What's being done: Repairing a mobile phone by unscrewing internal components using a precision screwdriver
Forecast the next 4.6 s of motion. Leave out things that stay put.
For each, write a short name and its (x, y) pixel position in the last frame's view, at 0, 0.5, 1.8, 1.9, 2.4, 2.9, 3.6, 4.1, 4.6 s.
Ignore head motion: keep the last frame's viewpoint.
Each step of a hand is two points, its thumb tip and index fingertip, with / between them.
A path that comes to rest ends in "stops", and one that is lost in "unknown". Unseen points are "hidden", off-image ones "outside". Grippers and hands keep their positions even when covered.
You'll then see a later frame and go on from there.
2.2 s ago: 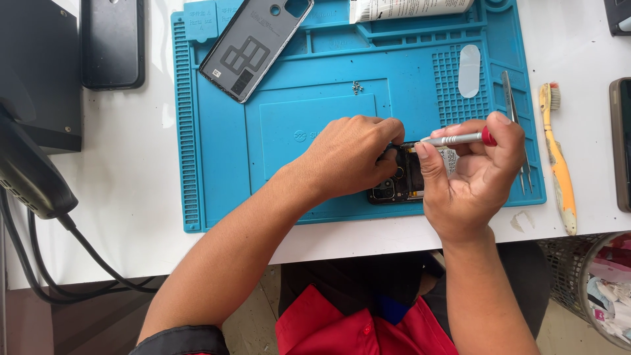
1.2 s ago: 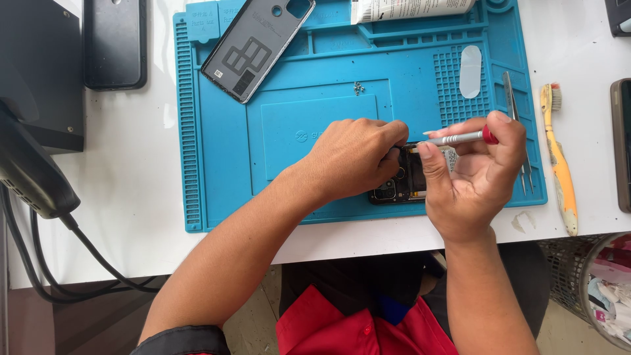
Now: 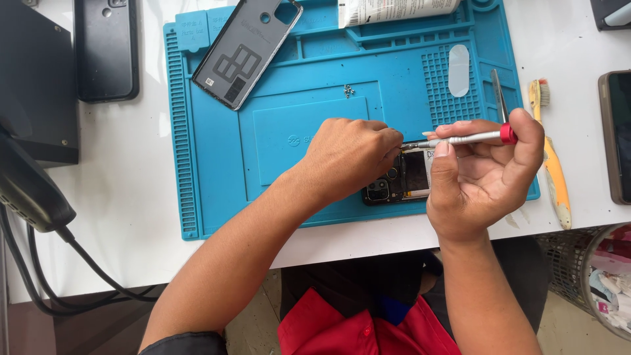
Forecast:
silver precision screwdriver with red cap: (461, 140) (472, 143) (417, 163) (417, 162) (418, 160) (417, 162) (410, 166) stops
left hand: (393, 144)/(377, 153) (387, 140)/(381, 143) (346, 92)/(343, 95) (349, 90)/(345, 94) (350, 88)/(348, 92) (368, 112)/(371, 116) (376, 121)/(374, 128) stops
right hand: (448, 143)/(515, 114) (459, 144)/(533, 117) (396, 169)/(436, 142) (399, 168)/(434, 140) (400, 167)/(441, 135) (397, 166)/(440, 140) (392, 170)/(430, 147) (392, 174)/(427, 142) (399, 174)/(421, 144)

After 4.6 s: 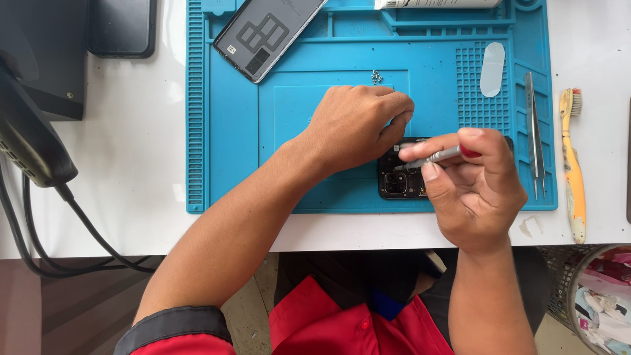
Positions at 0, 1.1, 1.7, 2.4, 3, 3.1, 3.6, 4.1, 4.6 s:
silver precision screwdriver with red cap: (439, 157) (452, 153) (450, 153) (449, 154) (439, 160) (440, 159) (445, 156) stops
left hand: (404, 111)/(399, 119) (405, 113)/(405, 116) (405, 114)/(401, 120) (405, 116)/(400, 124) (405, 118)/(399, 124) (405, 120)/(402, 122) (405, 121)/(399, 123) (379, 158)/(386, 164) (379, 166)/(388, 169)
right hand: (428, 167)/(462, 136) (440, 155)/(483, 127) (438, 158)/(475, 128) (438, 165)/(479, 129) (424, 168)/(466, 141) (424, 165)/(472, 138) (437, 165)/(475, 133) (434, 163)/(478, 134) (431, 165)/(482, 130)

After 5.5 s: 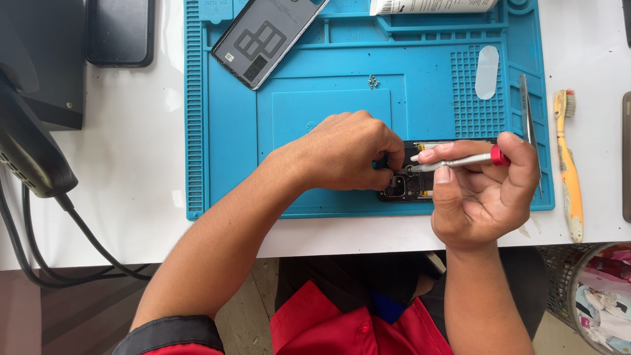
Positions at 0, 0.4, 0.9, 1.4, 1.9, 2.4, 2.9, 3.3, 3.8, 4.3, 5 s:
silver precision screwdriver with red cap: (457, 163) (469, 165) (461, 178) (451, 184) (437, 190) (441, 190) (446, 190) (456, 186) (456, 188) (453, 191) (444, 183)
left hand: (380, 175)/(391, 177) (381, 177)/(384, 177) (380, 119)/(385, 122) (366, 86)/(368, 89) (366, 82)/(369, 85) (367, 83)/(370, 85) (373, 91)/(372, 89) (388, 112)/(386, 109) (393, 120)/(386, 119) (394, 124)/(386, 125) (391, 122)/(383, 125)
right hand: (447, 168)/(506, 134) (462, 169)/(533, 139) (457, 180)/(504, 140) (447, 186)/(484, 161) (416, 192)/(451, 174) (429, 203)/(471, 172) (437, 198)/(468, 173) (444, 193)/(485, 170) (441, 195)/(479, 175) (436, 200)/(473, 173) (421, 198)/(470, 162)

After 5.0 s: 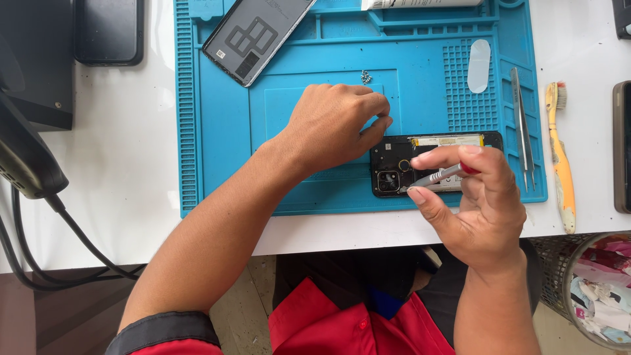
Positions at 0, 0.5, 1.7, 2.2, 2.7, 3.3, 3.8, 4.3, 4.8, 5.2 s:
silver precision screwdriver with red cap: (438, 177) (442, 176) (438, 178) (445, 175) (444, 177) (448, 181) (451, 185) (450, 191) (493, 206) (498, 208)
left hand: (385, 117)/(377, 120) (386, 118)/(376, 121) (388, 121)/(376, 124) (388, 122)/(378, 123) (400, 143)/(384, 144) (388, 198)/(391, 191) (391, 195)/(392, 190) (390, 185)/(384, 187) (390, 186)/(385, 189) (399, 174)/(390, 189)
right hand: (415, 192)/(463, 154) (429, 190)/(467, 150) (424, 190)/(459, 157) (429, 187)/(469, 152) (424, 187)/(468, 157) (438, 190)/(475, 161) (429, 195)/(471, 176) (430, 195)/(471, 176) (485, 211)/(561, 197) (492, 212)/(566, 197)

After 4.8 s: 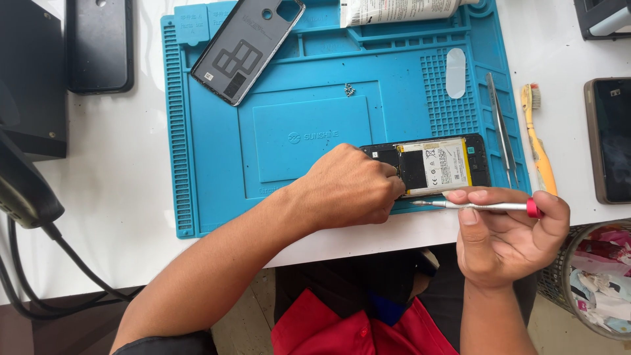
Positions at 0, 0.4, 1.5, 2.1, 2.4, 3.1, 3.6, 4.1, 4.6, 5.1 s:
silver precision screwdriver with red cap: (477, 206) (482, 207) (477, 207) (477, 207) (459, 204) (417, 189) (400, 186) stops
left hand: (379, 192)/(375, 195) (387, 180)/(380, 195) (344, 86)/(347, 86) (341, 89)/(348, 88) (373, 124)/(361, 121) (380, 141)/(357, 139) (379, 140)/(356, 140) (380, 143)/(352, 147) (382, 147)/(359, 146) (378, 146)/(360, 148)
right hand: (470, 211)/(538, 193) (477, 212)/(544, 193) (473, 212)/(532, 186) (475, 211)/(536, 186) (456, 208)/(521, 182) (413, 192)/(461, 165) (387, 190)/(422, 168) (391, 199)/(418, 171) (395, 202)/(418, 182) (386, 194)/(418, 170)

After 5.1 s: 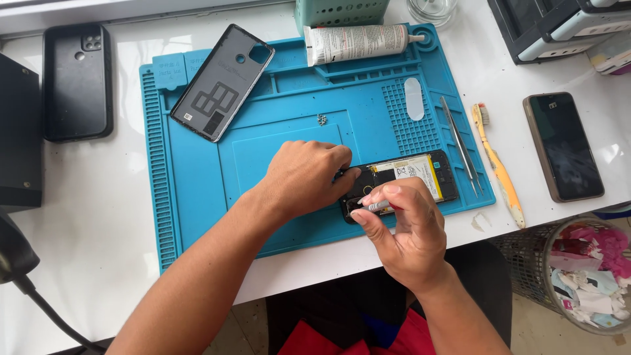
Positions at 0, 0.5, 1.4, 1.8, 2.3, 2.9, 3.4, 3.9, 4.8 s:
silver precision screwdriver with red cap: (378, 206) (376, 206) (384, 203) (380, 206) (391, 215) (392, 219) (394, 218) (404, 217) (419, 215)
left hand: (353, 169)/(336, 172) (353, 171)/(334, 175) (357, 173)/(334, 172) (354, 171)/(339, 169) (329, 214)/(338, 214) (329, 209)/(342, 217) (333, 213)/(337, 221) (339, 216)/(340, 220) (339, 219)/(333, 228)
right hand: (364, 213)/(389, 187) (362, 220)/(396, 184) (372, 211)/(406, 188) (366, 218)/(407, 190) (384, 215)/(426, 205) (389, 224)/(432, 209) (387, 222)/(432, 209) (395, 222)/(446, 204) (410, 218)/(469, 200)

